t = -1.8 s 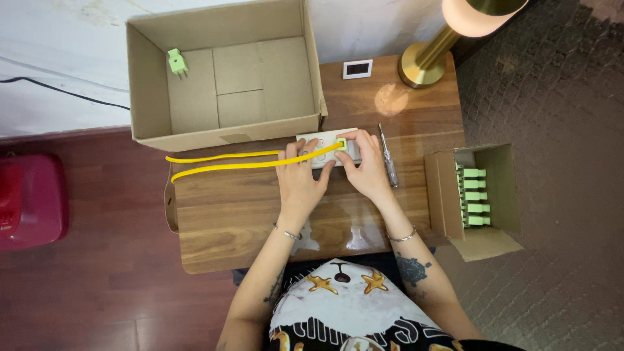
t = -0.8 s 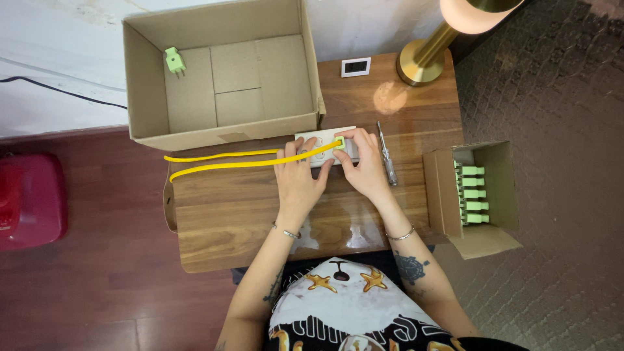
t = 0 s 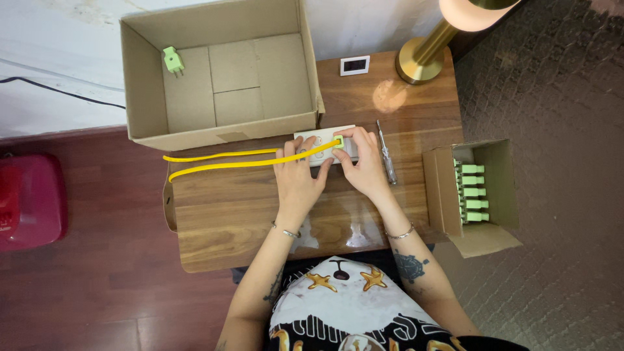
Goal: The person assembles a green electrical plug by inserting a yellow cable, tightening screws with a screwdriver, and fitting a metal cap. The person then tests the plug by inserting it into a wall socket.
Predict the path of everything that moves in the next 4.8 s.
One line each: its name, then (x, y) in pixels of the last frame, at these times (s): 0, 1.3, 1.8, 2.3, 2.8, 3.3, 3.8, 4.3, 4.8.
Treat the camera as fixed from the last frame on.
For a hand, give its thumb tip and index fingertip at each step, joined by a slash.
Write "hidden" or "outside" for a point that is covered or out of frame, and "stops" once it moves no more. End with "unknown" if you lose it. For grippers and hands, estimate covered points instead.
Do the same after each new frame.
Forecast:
green plug with yellow cable: (339, 142) (340, 142) (339, 142) (339, 141) (339, 141) (338, 140) (337, 142) (336, 142) (343, 172)
left hand: (330, 161)/(315, 140) (330, 160)/(319, 141) (325, 155)/(313, 140) (317, 152)/(311, 145) (317, 152)/(309, 143) (320, 153)/(316, 138) (335, 162)/(322, 136) (336, 162)/(321, 136) (328, 191)/(328, 172)
right hand: (332, 151)/(335, 137) (333, 150)/(335, 137) (332, 150)/(335, 137) (333, 150)/(335, 138) (332, 150)/(335, 137) (332, 150)/(335, 137) (333, 153)/(333, 133) (336, 147)/(331, 134) (344, 178)/(339, 163)

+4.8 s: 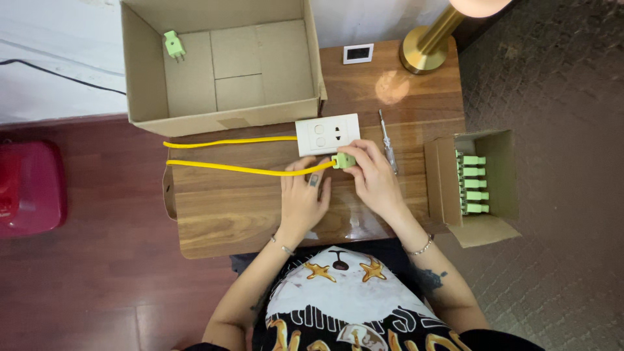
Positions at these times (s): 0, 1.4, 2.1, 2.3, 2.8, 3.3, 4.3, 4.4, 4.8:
green plug with yellow cable: (343, 160) (341, 174) (339, 174) (339, 174) (337, 176) stops
clear-handled tester screwdriver: (388, 143) (388, 145) (361, 164) (359, 163) (351, 166) (354, 170) (347, 169) (347, 166) (344, 175)
left hand: (327, 180)/(328, 160) (339, 186)/(338, 171) stops
right hand: (344, 167)/(339, 151) (386, 156)/(399, 156) (349, 164)/(359, 157) (349, 161)/(359, 158) (339, 166)/(347, 161) (355, 170)/(344, 168) (338, 176)/(342, 166) (347, 170)/(341, 165) (333, 184)/(340, 168)

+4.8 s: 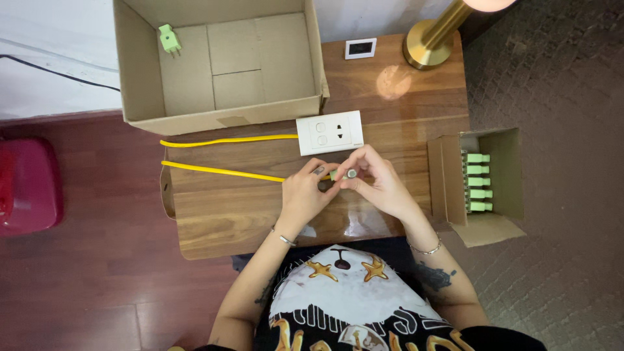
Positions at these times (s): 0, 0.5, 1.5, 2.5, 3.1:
right hand: (337, 183)/(344, 167) (351, 173)/(333, 157) (351, 164)/(342, 163) (335, 189)/(346, 164) (350, 171)/(347, 159)

